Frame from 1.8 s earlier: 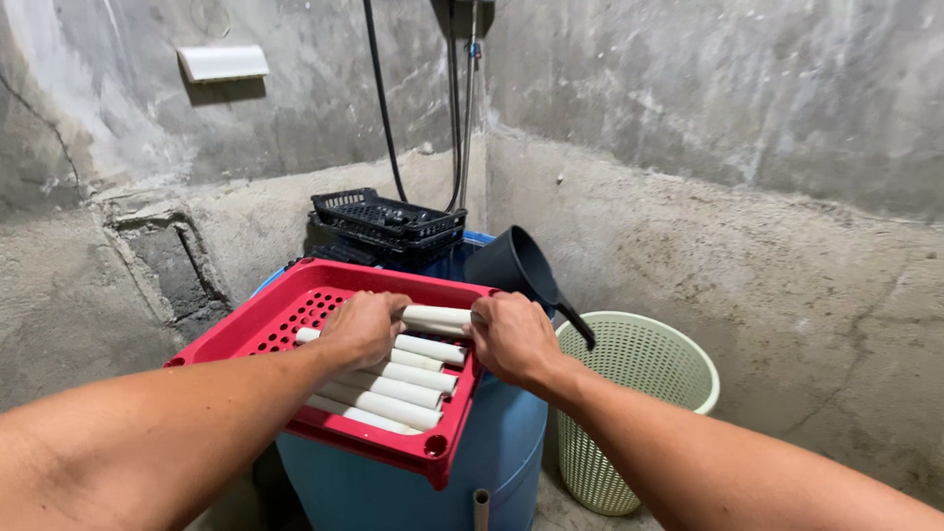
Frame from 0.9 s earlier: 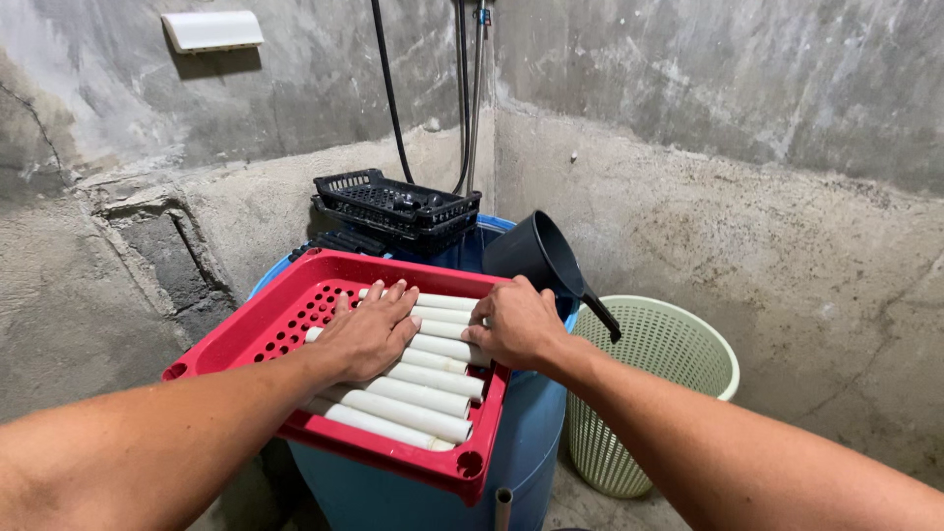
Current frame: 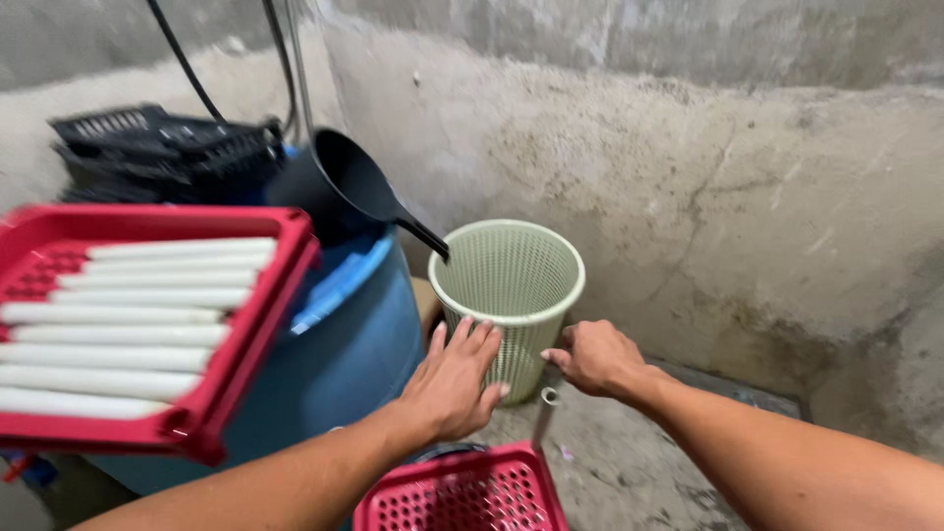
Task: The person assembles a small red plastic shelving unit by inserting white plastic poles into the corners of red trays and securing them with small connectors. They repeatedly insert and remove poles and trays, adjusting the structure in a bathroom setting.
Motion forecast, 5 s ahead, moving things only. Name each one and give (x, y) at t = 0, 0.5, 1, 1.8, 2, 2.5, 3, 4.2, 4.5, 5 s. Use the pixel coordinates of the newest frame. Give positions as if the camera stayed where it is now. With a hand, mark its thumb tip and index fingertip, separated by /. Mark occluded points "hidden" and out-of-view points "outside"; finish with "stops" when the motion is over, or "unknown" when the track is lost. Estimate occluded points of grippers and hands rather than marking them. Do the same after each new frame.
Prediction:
white plastic pole: (543, 420) (543, 420) (547, 404) (548, 398) (547, 400) (549, 391) (551, 384) stops
left hand: (501, 391)/(494, 328) (540, 436)/(524, 380) (533, 467)/(518, 410) (537, 497)/(522, 441) (541, 503)/(526, 445) outside/(535, 473) outside/(537, 479) outside/(536, 479) stops
right hand: (545, 356)/(564, 351) (545, 388)/(558, 375) (542, 394)/(560, 384) (549, 381)/(558, 376) (546, 381)/(555, 372) (540, 378)/(558, 370) (541, 374)/(561, 370) (540, 382)/(564, 369) (555, 379)/(564, 379) (553, 375)/(562, 376)

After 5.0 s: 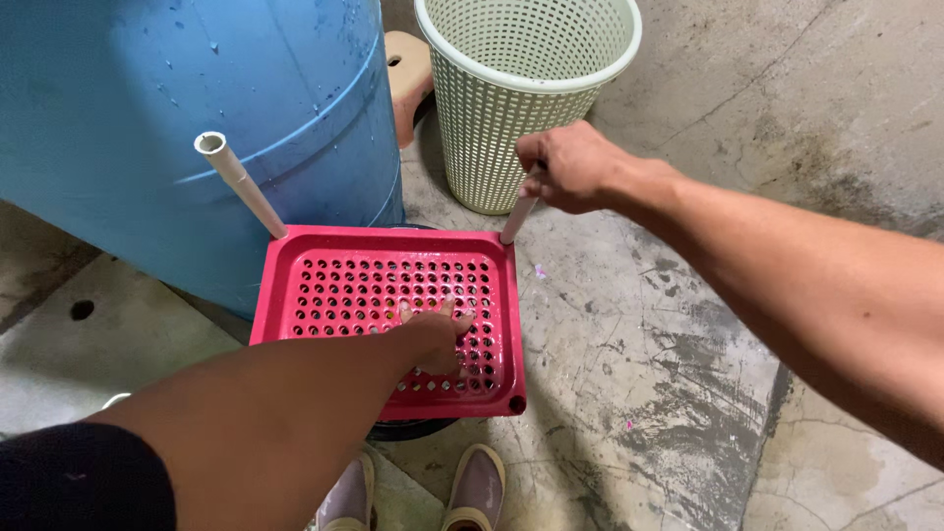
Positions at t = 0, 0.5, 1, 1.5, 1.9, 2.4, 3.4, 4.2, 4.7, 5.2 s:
white plastic pole: (524, 204) (525, 206) (523, 165) (494, 126) (477, 13) outside outside outside outside outside
left hand: (459, 377)/(473, 316) (456, 371)/(473, 313) (471, 340)/(452, 265) (437, 163)/(433, 143) outside unknown
right hand: (525, 183)/(539, 188) (522, 195)/(550, 191) (541, 145)/(529, 121) (574, 107)/(566, 77) (651, 30)/outside unknown

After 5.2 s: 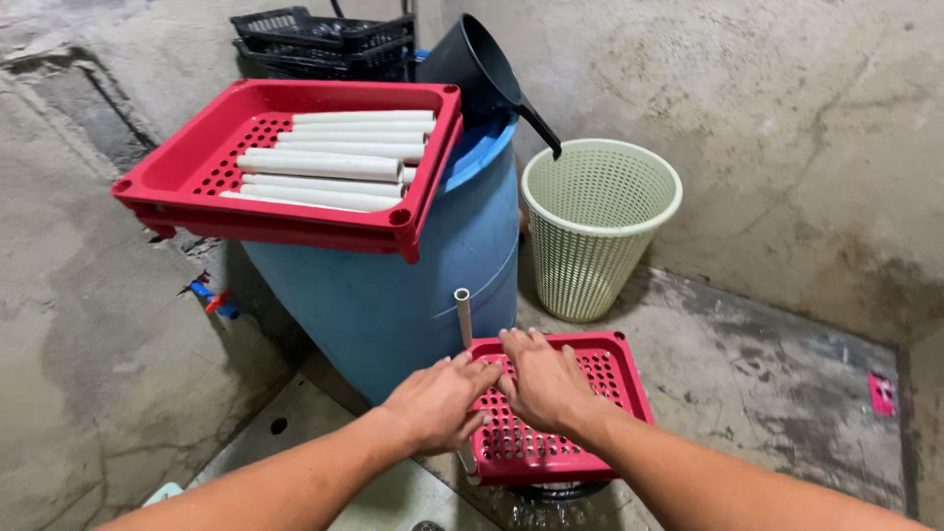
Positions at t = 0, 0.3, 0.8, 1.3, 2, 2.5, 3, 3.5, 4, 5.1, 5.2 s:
white plastic pole: (466, 456) (468, 456) (467, 461) (479, 466) (491, 478) (494, 477) (482, 465) (482, 458) (476, 441) (527, 352) (528, 358)
left hand: (477, 419)/(491, 370) (463, 455)/(467, 424) (462, 448)/(463, 437) (462, 449)/(469, 429) (470, 450)/(463, 452) (476, 453)/(469, 451) (474, 439)/(467, 437) (470, 433)/(469, 429) (468, 427)/(463, 421) (539, 379)/(556, 379) (547, 375)/(564, 391)
right hand: (502, 376)/(507, 331) (499, 422)/(508, 379) (507, 495)/(512, 427) (526, 518)/(534, 442) outside/(551, 467) outside/(543, 466) (537, 530)/(545, 456) (537, 524)/(546, 451) (534, 528)/(544, 452) (546, 380)/(524, 357) (546, 387)/(525, 353)

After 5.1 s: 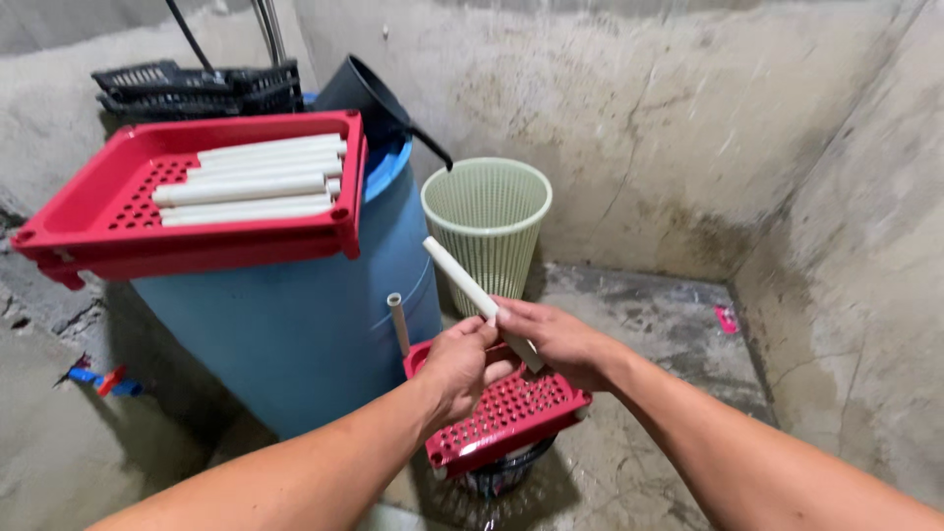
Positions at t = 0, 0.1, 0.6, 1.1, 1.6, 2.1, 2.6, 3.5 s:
white plastic pole: (482, 302) (487, 301) (398, 200) (267, 185) (259, 203) (257, 209) (250, 214) (250, 214)
left hand: (496, 327)/(508, 325) (503, 315)/(518, 325) (379, 234)/(384, 154) (219, 197)/(231, 189) (194, 210)/(196, 220) (232, 207)/(231, 204) (360, 262)/(378, 212) (447, 308)/(460, 276)
right hand: (504, 317)/(480, 310) (507, 316)/(481, 302) (444, 226)/(421, 205) (288, 192)/(275, 172) (310, 197)/(285, 195) (294, 197)/(297, 196) (390, 185)/(394, 173) (496, 290)/(495, 264)

